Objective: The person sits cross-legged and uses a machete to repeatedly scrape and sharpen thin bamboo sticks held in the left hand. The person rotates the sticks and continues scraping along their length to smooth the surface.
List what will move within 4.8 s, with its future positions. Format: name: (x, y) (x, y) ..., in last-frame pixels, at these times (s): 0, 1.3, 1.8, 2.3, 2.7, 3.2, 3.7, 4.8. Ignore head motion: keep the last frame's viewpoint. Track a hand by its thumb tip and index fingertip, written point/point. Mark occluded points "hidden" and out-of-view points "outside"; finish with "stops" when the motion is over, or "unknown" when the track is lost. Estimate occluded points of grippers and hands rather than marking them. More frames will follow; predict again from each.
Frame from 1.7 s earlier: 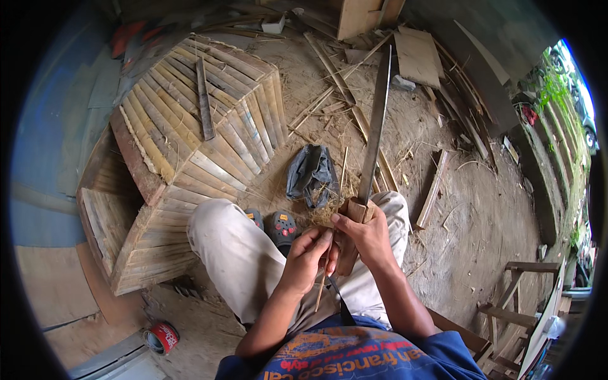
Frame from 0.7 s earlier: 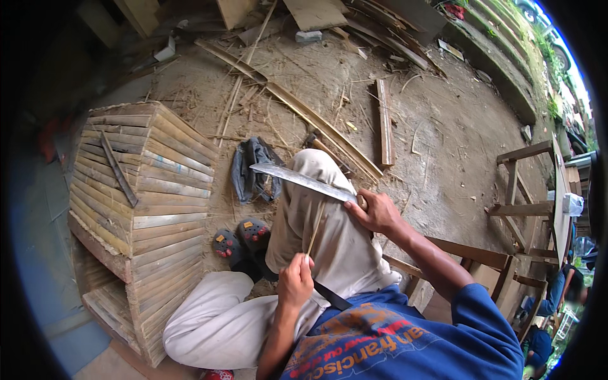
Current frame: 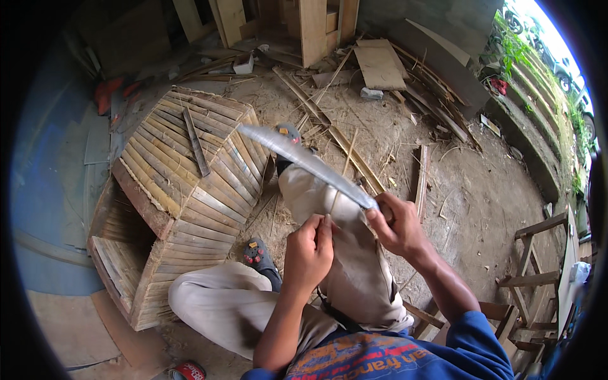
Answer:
machete with wooden handle: (321, 171) (317, 233) (367, 183) (373, 147) (310, 216) (318, 242) (326, 251) (331, 247)
thin bamboo stick: (343, 176) (337, 218) (304, 231) (328, 197) (319, 202) (324, 227) (338, 220) (349, 215)
left hand: (328, 220)/(332, 234) (322, 257)/(322, 262) (298, 272)/(303, 277) (321, 240)/(324, 248) (314, 242)/(316, 251) (315, 265)/(312, 272) (326, 254)/(325, 261) (336, 248)/(333, 254)
right hand: (365, 214)/(375, 209) (349, 245)/(367, 238) (372, 206)/(370, 222) (347, 194)/(353, 189) (350, 232)/(353, 222) (364, 249)/(364, 239) (368, 252)/(369, 244) (374, 256)/(376, 248)

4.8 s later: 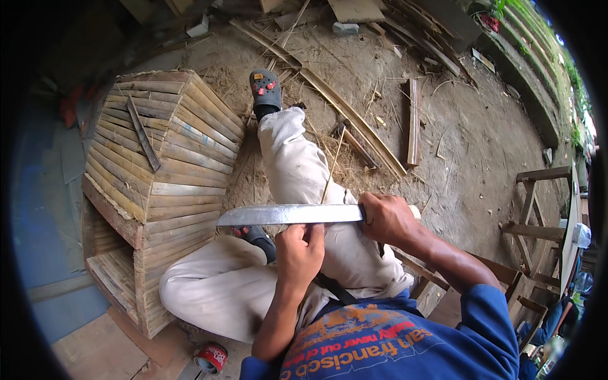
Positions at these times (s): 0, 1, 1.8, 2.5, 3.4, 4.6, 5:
machete with wooden handle: (315, 214) (317, 203) (317, 208) (319, 215) (383, 118) (320, 79) (303, 95)
thin bamboo stick: (330, 178) (346, 174) (334, 195) (335, 203) (305, 191) (266, 196) (257, 198)
left hand: (319, 221)/(318, 226) (331, 214)/(327, 222) (320, 244)/(321, 248) (321, 248)/(318, 246) (299, 242)/(298, 241) (267, 208)/(271, 210) (260, 210)/(263, 210)
right hand: (367, 219)/(368, 209) (368, 215)/(372, 205) (369, 217)/(369, 208) (369, 219)/(372, 212) (359, 174)/(361, 174) (332, 125)/(322, 142) (304, 149)/(310, 163)

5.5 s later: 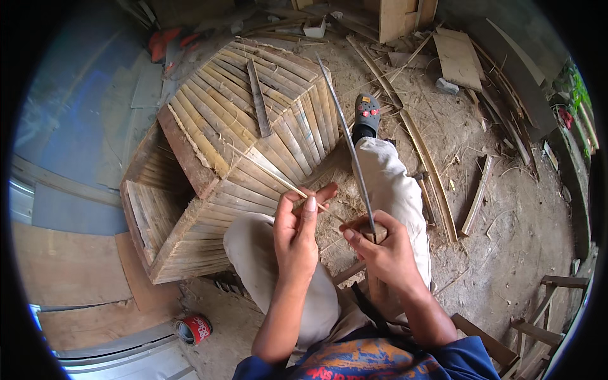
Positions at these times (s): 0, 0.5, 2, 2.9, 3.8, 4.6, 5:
machete with wooden handle: (360, 176) (373, 153) (372, 230) (375, 235) (380, 228) (424, 167) (372, 217)
thin bamboo stick: (293, 187) (299, 199) (373, 241) (403, 202) (409, 187) (352, 178) (395, 177)
left hand: (310, 198)/(315, 192) (162, 184)/(156, 168) (348, 281)/(350, 287) (377, 246)/(378, 261) (375, 239)/(373, 249) (334, 247)/(344, 252) (370, 230)/(373, 234)
right hand: (349, 230)/(353, 224) (379, 212)/(390, 201) (392, 252)/(410, 247) (397, 255)/(418, 252) (404, 253)/(421, 251) (438, 217)/(435, 216) (399, 244)/(416, 238)

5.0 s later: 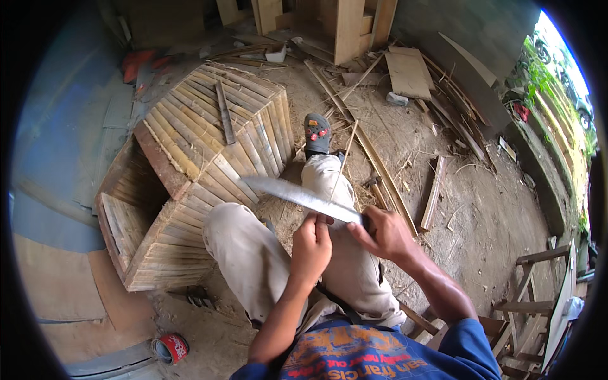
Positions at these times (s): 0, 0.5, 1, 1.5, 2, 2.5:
machete with wooden handle: (325, 206) (370, 171) (409, 154) (364, 176) (318, 195) (324, 190)
thin bamboo stick: (341, 169) (317, 223) (332, 192) (278, 194) (233, 209) (244, 207)
left hand: (324, 216)/(328, 221) (300, 271)/(304, 271) (311, 252)/(313, 250) (289, 231)/(296, 228) (238, 217)/(246, 211) (165, 174)/(181, 174)
right hand: (352, 226)/(369, 222) (380, 195)/(385, 211) (405, 174)/(400, 195) (338, 225)/(338, 225) (303, 247)/(307, 246) (304, 227)/(309, 227)

